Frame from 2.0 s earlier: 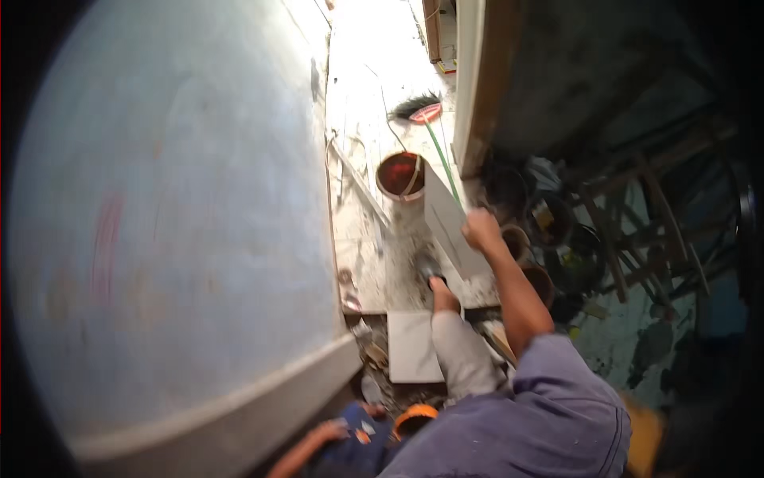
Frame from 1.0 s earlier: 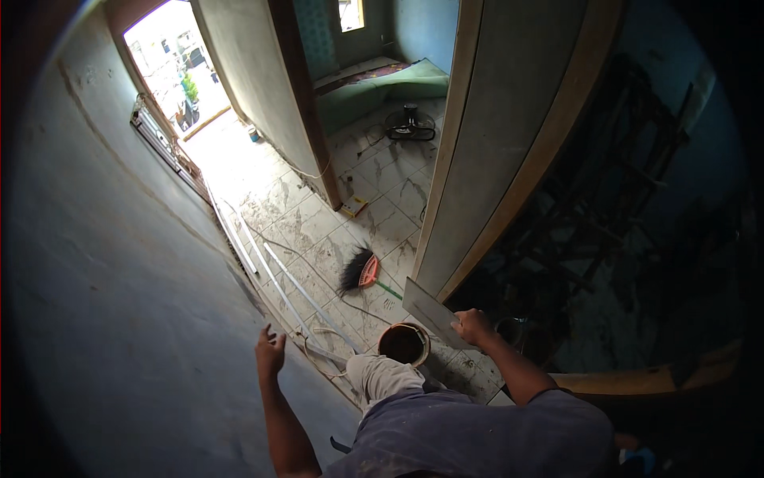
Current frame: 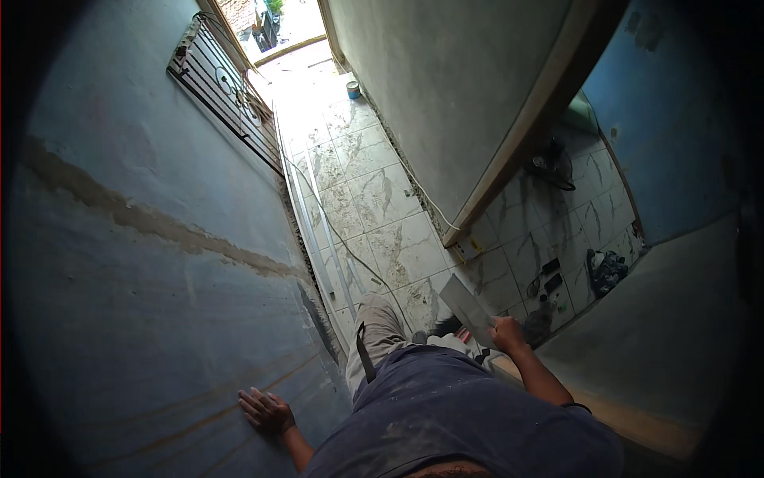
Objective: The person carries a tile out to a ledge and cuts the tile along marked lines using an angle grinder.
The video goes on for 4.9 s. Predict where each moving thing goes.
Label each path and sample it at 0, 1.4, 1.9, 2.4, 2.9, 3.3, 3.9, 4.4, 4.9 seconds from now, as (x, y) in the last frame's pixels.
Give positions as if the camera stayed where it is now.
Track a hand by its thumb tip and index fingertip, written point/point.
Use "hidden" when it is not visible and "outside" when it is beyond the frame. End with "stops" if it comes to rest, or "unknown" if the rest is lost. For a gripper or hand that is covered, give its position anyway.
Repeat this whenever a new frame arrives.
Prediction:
white marble-patterned tile with marked lines: (469, 311) (355, 60) (336, 31) (324, 22) (311, 17) (306, 14) (304, 3) outside (281, 8)
left hand: (265, 396)/(250, 390) (268, 148)/(263, 159) (270, 44)/(268, 46) (258, 62)/(255, 67) (246, 41)/(245, 45) (253, 31)/(252, 34) outside (284, 0)/(284, 1) (278, 6)/(280, 7)
right hand: (488, 329)/(493, 324) (365, 58)/(370, 60) (342, 29)/(347, 31) (329, 19)/(333, 20) (313, 14)/(317, 15) (307, 13)/(310, 15) (305, 4)/(306, 6) outside/(287, 0) (283, 3)/(290, 2)

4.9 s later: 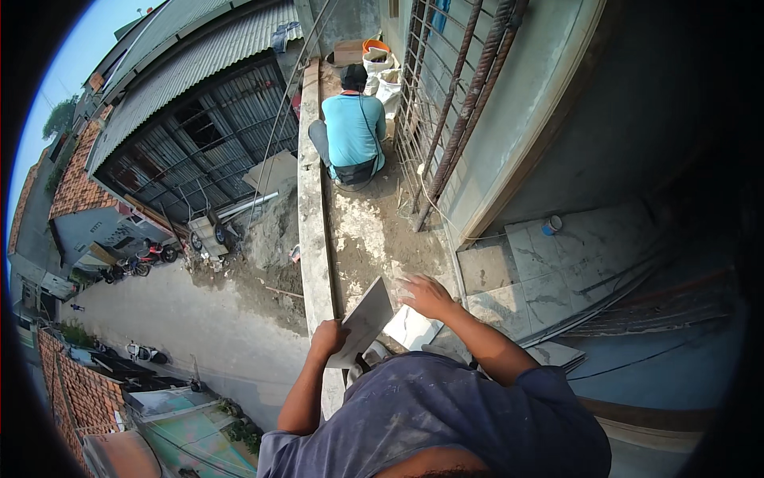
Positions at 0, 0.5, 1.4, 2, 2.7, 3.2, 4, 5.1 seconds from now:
white marble-patterned tile with marked lines: (362, 324) (330, 351) (382, 303) (406, 293) (409, 286) (408, 290) (404, 282) (430, 334)
left hand: (349, 332)/(341, 330) (314, 355)/(304, 355) (311, 313)/(316, 310) (325, 307)/(325, 294) (328, 303)/(322, 291) (317, 298)/(314, 280) (321, 297)/(322, 279) (381, 314)/(389, 321)
right hand: (401, 301)/(398, 279) (502, 358)/(506, 358) (460, 295)/(447, 296) (485, 301)/(478, 292) (506, 235)/(507, 254) (486, 235)/(499, 250) (515, 268)/(500, 270) (475, 337)/(482, 349)

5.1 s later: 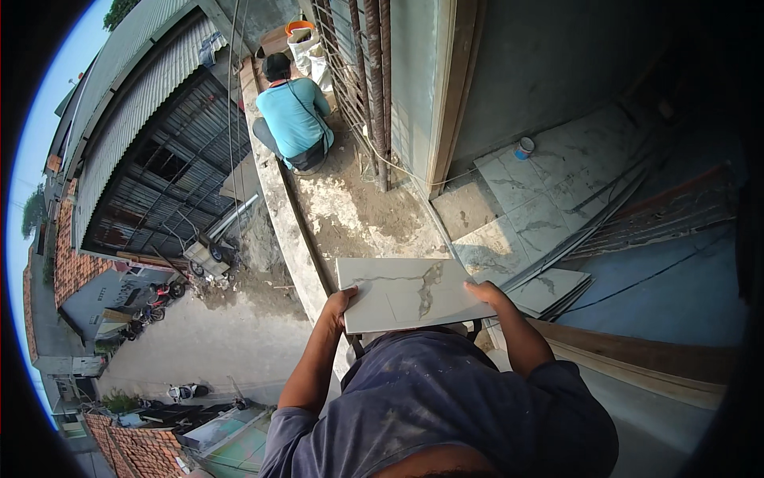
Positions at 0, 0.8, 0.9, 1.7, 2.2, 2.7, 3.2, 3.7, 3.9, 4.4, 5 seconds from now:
left hand: (355, 287)/(366, 291) (369, 286)/(381, 290) (368, 283)/(380, 287) (344, 268)/(351, 270) (352, 267)/(359, 267) (353, 269)/(360, 268) (352, 266)/(360, 269) (349, 263)/(358, 264) (351, 264)/(359, 265) stops
right hand: (462, 285)/(474, 295) (475, 281)/(482, 291) (474, 282)/(482, 292) (447, 285)/(457, 293) (453, 294)/(462, 303) stops

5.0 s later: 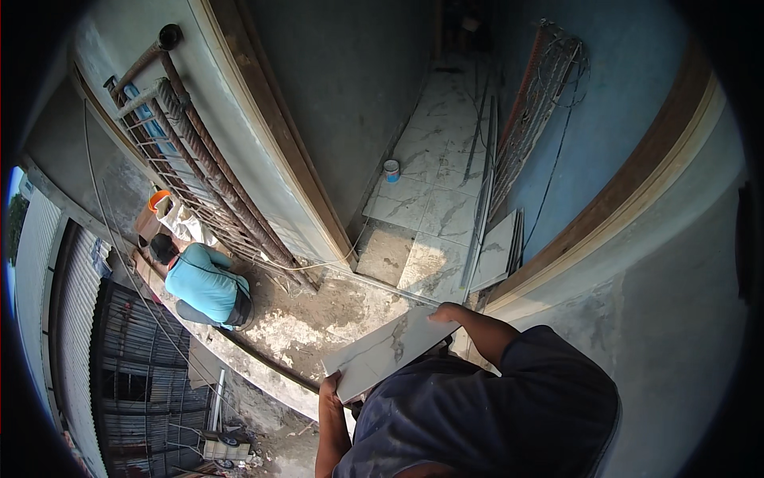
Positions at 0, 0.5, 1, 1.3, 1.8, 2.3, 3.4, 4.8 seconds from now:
left hand: (337, 370)/(346, 366) (337, 371)/(346, 368) (339, 371)/(346, 368) (341, 372)/(348, 369) (345, 374)/(354, 372) (351, 372)/(362, 370) (358, 378)/(370, 375) (360, 379)/(370, 376)
right hand: (423, 319)/(437, 318) (423, 319)/(438, 318) (424, 319)/(439, 318) (425, 320)/(441, 319) (430, 319)/(446, 318) (433, 316)/(452, 311) (440, 321)/(456, 314) (440, 322)/(456, 314)

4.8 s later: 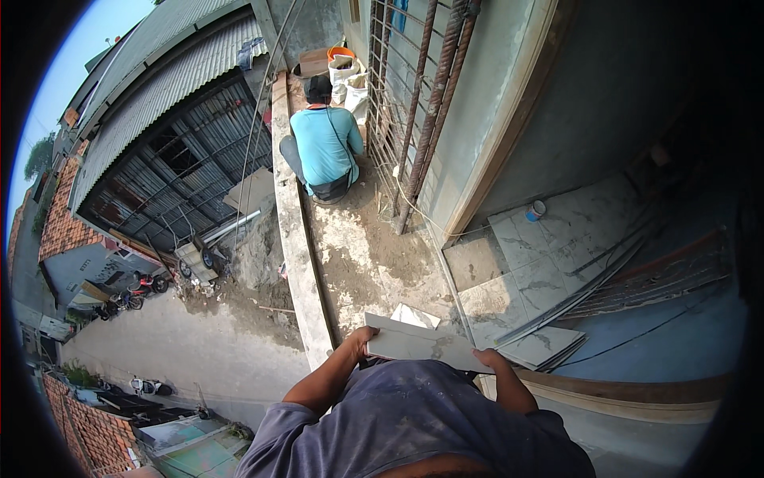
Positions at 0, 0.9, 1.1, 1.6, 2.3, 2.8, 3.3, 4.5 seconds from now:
white marble-patterned tile with marked lines: (424, 344) (423, 343) (423, 343) (423, 347) (426, 350) (423, 352) (432, 351) (440, 356)
left hand: (378, 328)/(387, 334) (376, 327)/(384, 334) (376, 326)/(385, 334) (378, 329)/(386, 335) (377, 331)/(386, 338) (380, 334)/(389, 341) (390, 341)/(396, 347) (380, 354)/(393, 358)

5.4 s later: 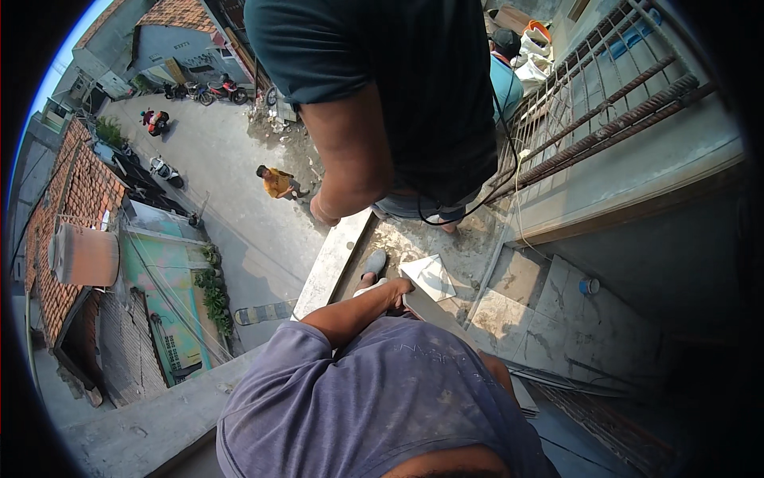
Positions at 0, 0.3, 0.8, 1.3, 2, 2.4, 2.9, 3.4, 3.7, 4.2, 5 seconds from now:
white marble-patterned tile with marked lines: (439, 315) (440, 316) (442, 317) (441, 316) (442, 318) (440, 316) (431, 312) (422, 313) (418, 307) (411, 290) (348, 224)
left hand: (412, 283)/(414, 296) (412, 283)/(416, 294) (416, 284)/(417, 295) (412, 288)/(415, 294) (412, 282)/(412, 298) (407, 283)/(407, 295) (386, 271)/(394, 278) (386, 278)/(388, 283) (385, 269)/(388, 277) (369, 252)/(372, 261) (319, 220)/(316, 230)
right hand: (478, 352)/(479, 363) (480, 349)/(480, 361) (481, 351)/(481, 362) (478, 355)/(480, 359) (478, 346)/(482, 358) (476, 343)/(481, 356) (472, 337)/(479, 347) (460, 334)/(470, 345) (456, 333)/(461, 346) (449, 310)/(455, 324) (450, 283)/(453, 288)

